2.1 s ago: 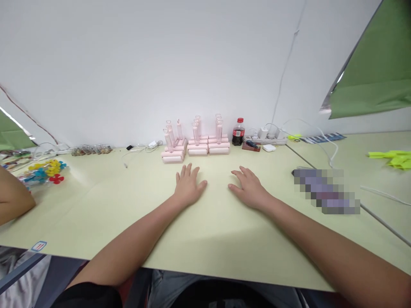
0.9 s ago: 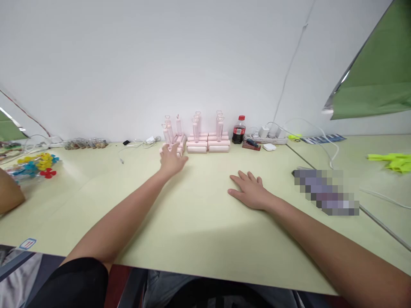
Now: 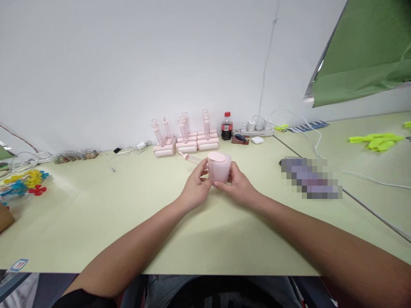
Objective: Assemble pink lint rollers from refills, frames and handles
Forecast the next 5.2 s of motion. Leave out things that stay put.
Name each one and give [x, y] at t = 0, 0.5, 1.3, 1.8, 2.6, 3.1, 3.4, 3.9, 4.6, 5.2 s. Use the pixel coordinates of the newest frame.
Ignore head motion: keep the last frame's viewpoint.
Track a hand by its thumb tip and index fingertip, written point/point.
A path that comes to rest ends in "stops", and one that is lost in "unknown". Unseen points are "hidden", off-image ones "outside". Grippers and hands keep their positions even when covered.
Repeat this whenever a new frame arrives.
white lint refill roll: [220, 169] [188, 160] [215, 171] [213, 177] [210, 186] [216, 174] [217, 173] [218, 177] [217, 185] [221, 180]
pink roller frame: [215, 158] [178, 157] [207, 170] [206, 172] [202, 184] [203, 186] [196, 180] [187, 172] stops
clear roller handle: [192, 159] [163, 161] [185, 171] [183, 178] [180, 192] [176, 186] [169, 188] [159, 190] stops
translucent roller cover: [222, 171] [226, 162] [222, 164] [217, 166] stops
pink round end cap: hidden hidden hidden hidden hidden [218, 165] [215, 165] [209, 176] [208, 186] [206, 187]
small pink handle insert: [184, 156] [156, 160] [174, 170] [172, 178] [169, 195] [166, 188] [159, 189] [148, 192] stops
left hand: [211, 181]/[212, 158] [184, 175]/[175, 151] [210, 190]/[199, 162] [208, 177]/[210, 165] [199, 190]/[204, 183] [195, 172]/[201, 170] [195, 189]/[203, 190] [201, 187]/[201, 188] [208, 189]/[211, 183] [206, 191]/[206, 191]
right hand: [214, 182]/[218, 167] [232, 169]/[233, 153] [213, 181]/[213, 164] [212, 186]/[209, 171] [208, 195]/[205, 181] [212, 182]/[214, 173] [215, 181]/[214, 169] [222, 185]/[214, 173] [222, 192]/[211, 181] [225, 185]/[219, 178]

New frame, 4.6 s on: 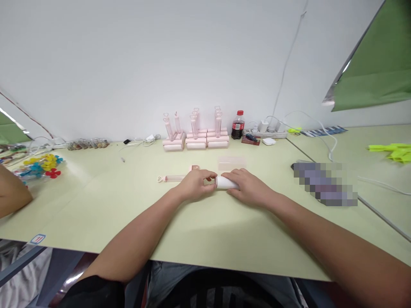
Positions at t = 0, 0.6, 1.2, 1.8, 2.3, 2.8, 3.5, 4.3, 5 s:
white lint refill roll: [225, 182] [230, 177] [221, 170] [222, 170] [222, 171] [216, 162] [263, 149] [250, 154] [250, 155]
pink roller frame: [195, 168] [195, 168] [195, 168] [195, 168] [195, 168] [195, 168] [195, 168] [195, 168] [210, 176]
clear roller handle: [173, 179] [173, 179] [173, 179] [173, 179] [173, 179] [173, 179] [173, 179] [173, 179] [195, 178]
pink round end cap: hidden hidden [236, 173] [238, 173] [238, 173] [231, 186] hidden hidden hidden
left hand: [216, 185]/[220, 180] [214, 187]/[213, 187] [208, 170]/[207, 174] [209, 171]/[206, 176] [211, 173]/[207, 178] [205, 166]/[202, 172] [238, 203]/[238, 194] [243, 210]/[241, 188] [204, 181]/[204, 180]
right hand: [230, 189]/[219, 178] [233, 183]/[228, 175] [234, 170]/[228, 167] [235, 171]/[229, 168] [236, 171]/[233, 166] [233, 184]/[225, 180] [252, 151]/[261, 142] [248, 159]/[247, 155] [226, 177]/[223, 178]

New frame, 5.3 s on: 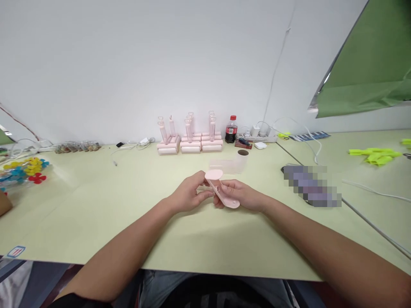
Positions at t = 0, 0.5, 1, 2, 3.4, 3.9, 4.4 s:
pink roller frame: [219, 187] [220, 194] [216, 183] [220, 177] [227, 174] [224, 171] [222, 169]
pink round end cap: [213, 187] [213, 187] [213, 187] [213, 187] [218, 181] [217, 178] [214, 176]
pink round end cap: hidden hidden hidden [227, 186] [230, 181] [228, 178] [225, 175]
left hand: [213, 193]/[215, 188] [218, 202]/[219, 199] unknown
right hand: [220, 187]/[216, 196] [219, 194]/[223, 208] [220, 184]/[230, 194] [231, 190]/[228, 188] [217, 202]/[216, 188] [213, 203]/[214, 185] [206, 198]/[211, 179]

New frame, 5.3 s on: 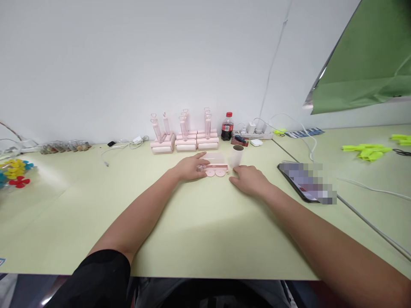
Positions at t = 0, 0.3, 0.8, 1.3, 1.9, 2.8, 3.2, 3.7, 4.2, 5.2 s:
clear roller handle: [201, 168] [201, 168] [200, 169] [195, 172] [195, 175] [192, 169] [193, 167] [201, 169] [206, 170] [231, 159]
small pink handle insert: hidden hidden hidden [208, 187] [212, 187] [231, 169] [238, 166] [237, 168] hidden hidden
left hand: [206, 175]/[209, 164] [206, 175]/[209, 164] [206, 176]/[208, 163] [193, 156]/[202, 162] [202, 170]/[209, 182] [196, 167]/[198, 179] [197, 169]/[199, 179] [208, 176]/[205, 186] [212, 184]/[208, 186] [204, 184]/[198, 168]
right hand: [231, 178]/[234, 176] [227, 175]/[232, 173] [223, 174]/[232, 172] [208, 194]/[210, 194] [212, 188]/[221, 199] [227, 168]/[236, 177] [236, 167]/[243, 174] [237, 168]/[242, 174] [235, 165]/[239, 163] [231, 162]/[231, 160]

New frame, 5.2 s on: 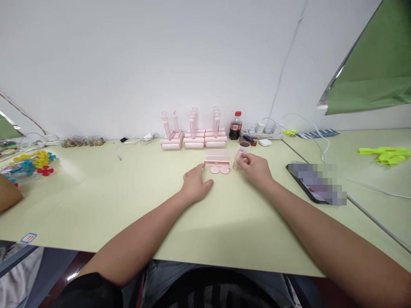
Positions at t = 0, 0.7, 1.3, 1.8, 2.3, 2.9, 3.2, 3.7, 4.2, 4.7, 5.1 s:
left hand: [211, 180]/[205, 165] [213, 182]/[209, 167] [213, 184]/[210, 169] [213, 185]/[211, 174] stops
right hand: [238, 160]/[238, 159] [234, 167]/[238, 173] [228, 178]/[228, 180] stops

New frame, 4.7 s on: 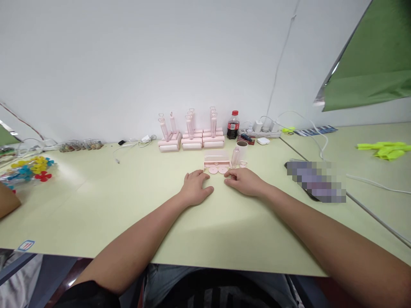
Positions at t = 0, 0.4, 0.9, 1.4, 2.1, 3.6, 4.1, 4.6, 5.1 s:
pink lint roller: [168, 144] [168, 144] [168, 144] [168, 144] [162, 146] [161, 156] [192, 159] [211, 172] [214, 179]
translucent roller cover: [168, 147] [168, 147] [168, 147] [169, 149] [169, 151] [187, 156] [181, 159] [181, 159] hidden
left hand: [212, 188]/[209, 178] [212, 188]/[209, 177] [212, 188]/[209, 177] [181, 153]/[177, 141] [163, 150]/[163, 141] [160, 149]/[164, 151] [196, 167]/[190, 158] [212, 177]/[209, 162] [209, 186]/[210, 179]
right hand: [226, 181]/[225, 179] [226, 180]/[225, 179] [226, 180]/[224, 179] [226, 180]/[225, 180] [226, 181]/[224, 180] [189, 165]/[187, 156] [202, 174]/[202, 164] [214, 183]/[215, 174] [215, 189]/[214, 177]

